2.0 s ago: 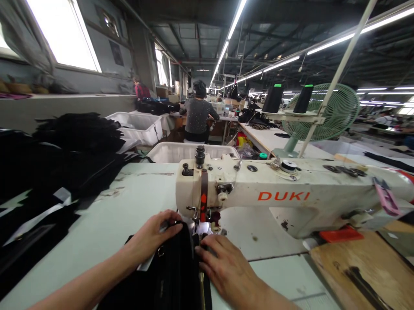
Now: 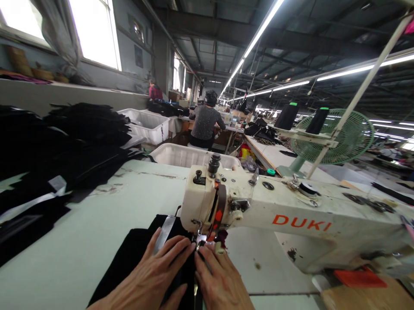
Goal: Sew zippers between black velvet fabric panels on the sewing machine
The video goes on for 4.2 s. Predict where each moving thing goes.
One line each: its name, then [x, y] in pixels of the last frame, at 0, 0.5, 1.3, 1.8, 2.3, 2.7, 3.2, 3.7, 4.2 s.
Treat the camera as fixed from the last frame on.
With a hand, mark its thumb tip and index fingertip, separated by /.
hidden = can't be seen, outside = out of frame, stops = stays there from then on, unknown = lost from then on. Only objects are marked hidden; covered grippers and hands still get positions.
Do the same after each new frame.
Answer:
black zipper with gold teeth: [197, 288] [196, 286] outside outside outside outside outside [196, 289] outside
black velvet panel with leather trim and white label: [149, 274] [151, 272] outside outside outside outside hidden hidden outside
left hand: [178, 280]/[194, 248] [177, 284]/[197, 250] outside outside/[167, 308] outside outside unknown
right hand: [196, 266]/[192, 251] [196, 270]/[192, 254] outside outside outside outside unknown

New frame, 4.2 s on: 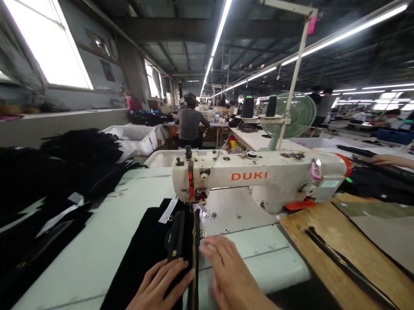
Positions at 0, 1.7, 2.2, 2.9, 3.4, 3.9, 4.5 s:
black zipper with gold teeth: [195, 257] [195, 253] [196, 239] [195, 240] [196, 244] [196, 251] [195, 245]
black velvet panel with leather trim and white label: [152, 254] [153, 256] [155, 247] [157, 235] [156, 237] [158, 241] [159, 236]
left hand: [174, 295]/[197, 276] [179, 288]/[200, 276] unknown
right hand: [212, 266]/[199, 249] [214, 257]/[197, 257] [203, 230]/[188, 222] [205, 224]/[200, 218] [202, 214]/[200, 215] [202, 211]/[201, 213] [198, 202]/[199, 199]

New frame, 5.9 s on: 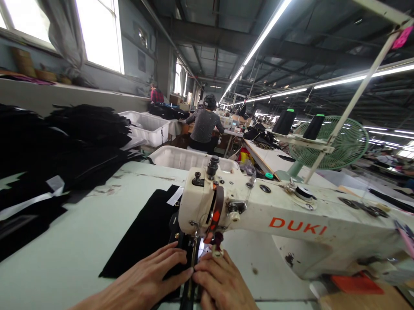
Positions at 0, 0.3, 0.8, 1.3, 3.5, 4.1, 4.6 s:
black zipper with gold teeth: [193, 257] [193, 249] [193, 247] [190, 249] outside outside outside
black velvet panel with leather trim and white label: [149, 237] [152, 229] [153, 221] [152, 220] outside outside outside
plain black velvet panel: hidden hidden hidden hidden [122, 297] outside outside
left hand: outside/[195, 271] outside/[190, 260] [175, 304]/[194, 250] [173, 254]/[189, 241] [156, 297]/[165, 293] [152, 287]/[148, 276] outside
right hand: [204, 282]/[191, 282] [203, 275]/[191, 263] [202, 276]/[192, 253] [208, 274]/[193, 254] outside outside unknown

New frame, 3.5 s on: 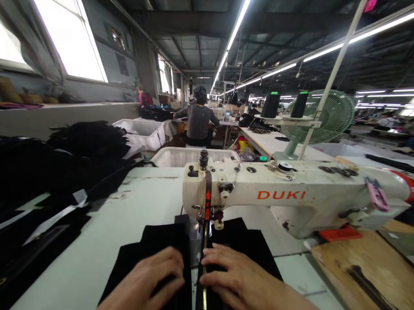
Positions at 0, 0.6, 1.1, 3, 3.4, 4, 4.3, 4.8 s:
black zipper with gold teeth: [205, 271] [212, 293] [213, 277] hidden [217, 269] [204, 263] [205, 258] [205, 260]
black velvet panel with leather trim and white label: [243, 263] [254, 286] outside hidden [254, 265] [242, 261] [240, 248] [241, 248]
plain black velvet panel: [152, 269] [144, 294] outside [170, 275] [168, 275] [161, 263] [164, 255] [164, 252]
left hand: [178, 265]/[185, 263] [174, 260]/[169, 253] [128, 296]/[121, 309] [197, 278]/[209, 261] [197, 289]/[211, 264] [189, 287]/[202, 259] [189, 263]/[205, 236] [189, 269]/[196, 235]

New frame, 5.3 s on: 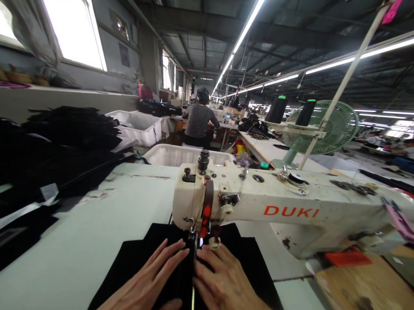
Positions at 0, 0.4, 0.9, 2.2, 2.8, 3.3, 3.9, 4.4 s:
black zipper with gold teeth: [193, 284] [193, 285] [193, 278] [193, 274] [193, 271] [192, 273] [195, 309] outside
black velvet panel with leather trim and white label: [239, 271] [238, 273] [236, 268] [236, 263] [236, 259] [234, 261] [247, 305] outside
plain black velvet panel: [146, 271] [146, 274] [146, 271] [146, 266] [147, 261] [145, 265] outside outside
left hand: [172, 295]/[184, 253] [167, 293]/[194, 261] [174, 290]/[196, 256] [171, 280]/[195, 260] [173, 291]/[195, 250] [175, 292]/[194, 247] outside outside
right hand: [191, 277]/[189, 267] [194, 276]/[192, 264] [195, 279]/[191, 261] [197, 275]/[193, 261] [198, 259]/[194, 243] [198, 260]/[192, 243] outside outside

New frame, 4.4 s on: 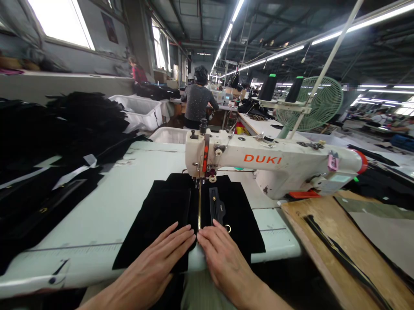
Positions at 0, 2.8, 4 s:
black zipper with gold teeth: [199, 214] [198, 191] [198, 186]
black velvet panel with leather trim and white label: [232, 214] [226, 194] [227, 191]
plain black velvet panel: [158, 220] [165, 192] [168, 181]
left hand: [159, 266]/[199, 236] [182, 233]/[195, 202] [185, 199]/[199, 193]
right hand: [206, 250]/[192, 235] [195, 203]/[195, 203] [201, 195]/[201, 188]

